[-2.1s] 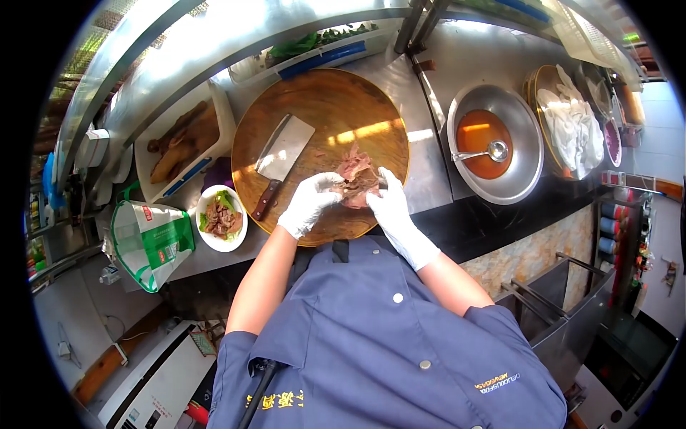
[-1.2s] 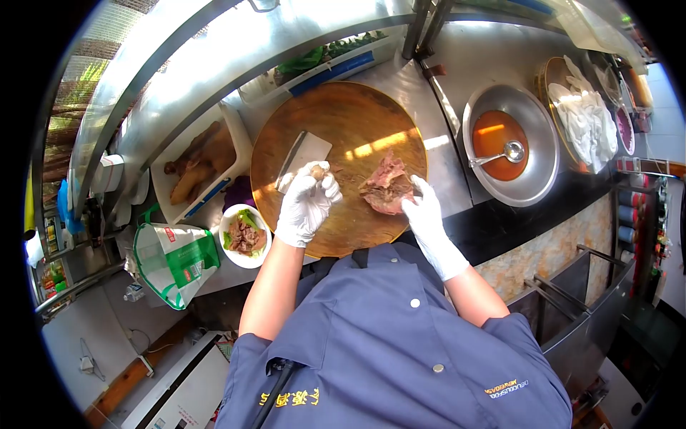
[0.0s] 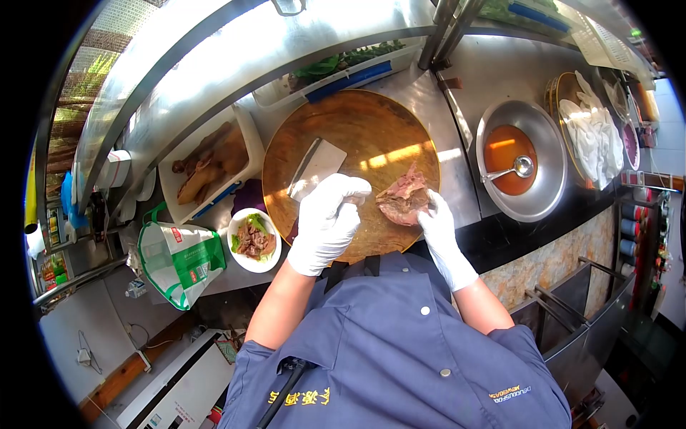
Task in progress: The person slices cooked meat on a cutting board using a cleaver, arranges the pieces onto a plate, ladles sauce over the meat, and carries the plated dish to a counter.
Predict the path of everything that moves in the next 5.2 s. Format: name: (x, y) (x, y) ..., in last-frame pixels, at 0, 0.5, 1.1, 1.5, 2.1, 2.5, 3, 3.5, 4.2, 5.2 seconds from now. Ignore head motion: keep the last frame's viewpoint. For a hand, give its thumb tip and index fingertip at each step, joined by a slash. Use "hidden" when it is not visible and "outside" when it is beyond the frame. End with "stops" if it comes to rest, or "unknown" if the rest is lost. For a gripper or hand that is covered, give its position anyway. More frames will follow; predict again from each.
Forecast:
large piece of cooked meat with skin: (404, 198) (406, 198) (401, 196) (391, 198) (383, 202) (386, 205) (386, 206) (384, 199) (390, 205) (377, 198)
small bone: (353, 198) (335, 152) hidden hidden hidden hidden hidden hidden hidden hidden
left hand: (359, 197)/(366, 184) (337, 158)/(342, 145) (376, 167)/(376, 152) (390, 193)/(380, 188) (372, 193)/(371, 188) (386, 195)/(375, 188) (383, 206)/(375, 191) (384, 190)/(379, 179) (383, 234)/(393, 226) (371, 203)/(366, 190)
right hand: (420, 214)/(427, 193) (420, 212)/(425, 191) (414, 212)/(422, 193) (385, 228)/(400, 196) (392, 222)/(390, 199) (383, 233)/(390, 201) (395, 224)/(394, 204) (398, 205)/(395, 192) (404, 222)/(404, 198) (384, 216)/(385, 202)

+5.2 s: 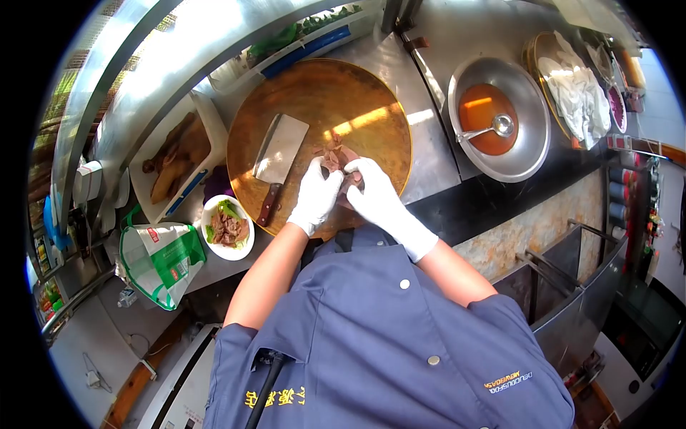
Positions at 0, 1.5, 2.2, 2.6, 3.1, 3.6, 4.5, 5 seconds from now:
large piece of cooked meat with skin: (342, 167) (331, 171) (342, 151) (341, 151) (353, 157) (359, 159) (362, 140) (362, 140)
left hand: (337, 174)/(331, 161) (292, 187)/(286, 163) (319, 183)/(305, 161) (325, 176)/(314, 149) (326, 177)/(328, 166) (330, 176)/(333, 171) (316, 171)/(312, 160) (326, 185)/(328, 174)
right hand: (351, 186)/(351, 170) (350, 159)/(344, 146) (343, 159)/(341, 143) (342, 161)/(349, 134) (358, 161)/(356, 144) (366, 163)/(364, 150) (334, 190)/(329, 148) (329, 179)/(333, 184)

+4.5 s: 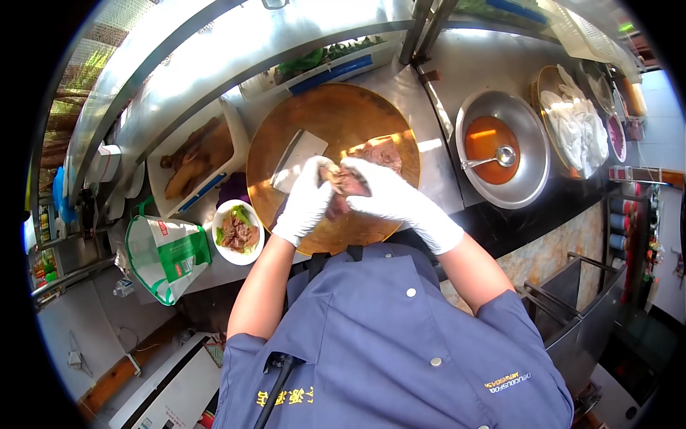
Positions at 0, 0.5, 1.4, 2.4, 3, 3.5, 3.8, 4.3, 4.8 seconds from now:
left hand: (335, 181)/(332, 171) (344, 194)/(346, 185) (322, 172)/(326, 164) (331, 185)/(329, 180) (329, 188)/(334, 172) (324, 167)/(319, 177) (321, 161)/(321, 176) (328, 161)/(328, 176) (315, 157)/(319, 166)
right hand: (350, 200)/(349, 162) (347, 189)/(349, 195) (353, 189)/(352, 185) (332, 207)/(335, 200) (346, 197)/(348, 175) (335, 202)/(338, 192) (335, 196)/(338, 192) (350, 190)/(349, 188) (351, 181)/(346, 182)

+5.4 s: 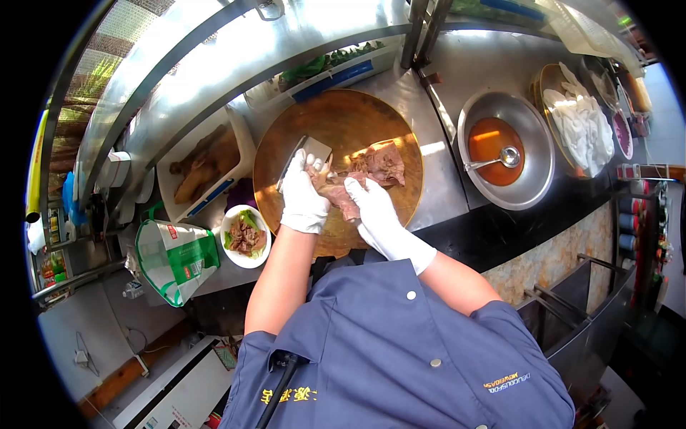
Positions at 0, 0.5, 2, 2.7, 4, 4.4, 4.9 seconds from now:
bony chunk of cooked meat: (333, 190) (345, 177) (341, 193) (353, 187) (348, 176) (343, 176) (335, 177)
left hand: (290, 150)/(305, 153) (341, 172)/(337, 162) (327, 168)/(338, 177) (333, 173)/(342, 177) (337, 171)/(339, 171) (348, 177)/(342, 172) (334, 176)/(331, 173)
right hand: (349, 179)/(343, 179) (349, 185)/(353, 176) (366, 202)/(355, 192) (363, 194)/(369, 178) (369, 176)/(366, 166) (357, 188)/(360, 176) (344, 187)/(345, 172)

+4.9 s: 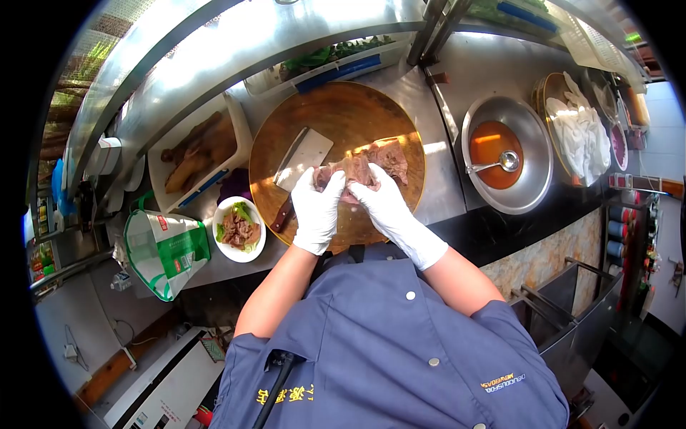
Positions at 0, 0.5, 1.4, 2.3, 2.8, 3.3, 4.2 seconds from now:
bony chunk of cooked meat: (342, 175) (341, 177) (337, 177) (323, 178) (282, 108) (296, 70) (296, 70)
pink meat strips: hidden hidden hidden (348, 192) (371, 203) (376, 203) (241, 224)
left hand: (341, 173)/(337, 170) (338, 171)/(335, 173) (333, 160)/(333, 164) (318, 160)/(314, 160) (267, 92)/(273, 94) (251, 111)/(260, 107) (237, 241)/(230, 235)
right hand: (351, 185)/(351, 169) (353, 190)/(356, 177) (349, 178)/(362, 170) (345, 173)/(348, 174) (371, 189)/(367, 186) (371, 204)/(370, 189) (240, 221)/(236, 211)

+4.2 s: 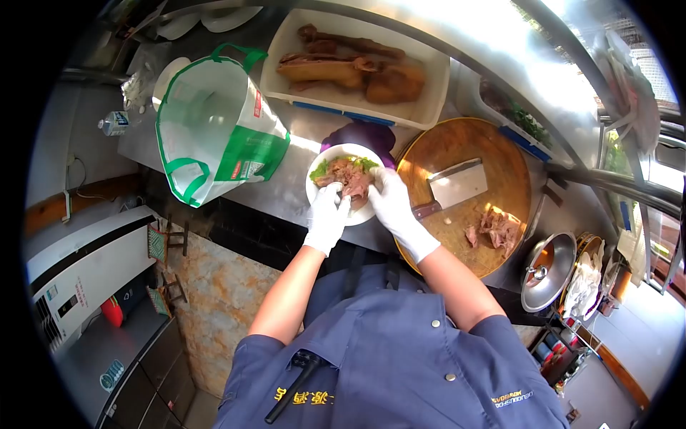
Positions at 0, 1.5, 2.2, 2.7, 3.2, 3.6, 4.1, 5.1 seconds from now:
cleaver with wooden handle: (452, 187) (452, 187) (452, 187) (453, 184) (463, 225) (468, 227) (483, 232) (480, 232)
large piece of cooked meat with skin: (499, 227) (499, 227) (499, 227) (496, 228) (484, 251) stops
small meat scrap: (472, 235) (470, 234) (334, 194) hidden hidden hidden hidden hidden
left hand: (347, 199)/(339, 186) (425, 220)/(436, 204) (342, 196)/(333, 191) (422, 221)/(439, 199) (455, 265)/(455, 243) (463, 257)/(456, 251) (476, 259)/(472, 252) (475, 259)/(468, 253)
right hand: (373, 187)/(374, 172) (474, 248)/(482, 238) (454, 249)/(456, 235) (503, 235)/(503, 233) (488, 273)/(492, 265) (484, 271)/(493, 260) (490, 267)/(502, 258) (481, 269)/(492, 257)

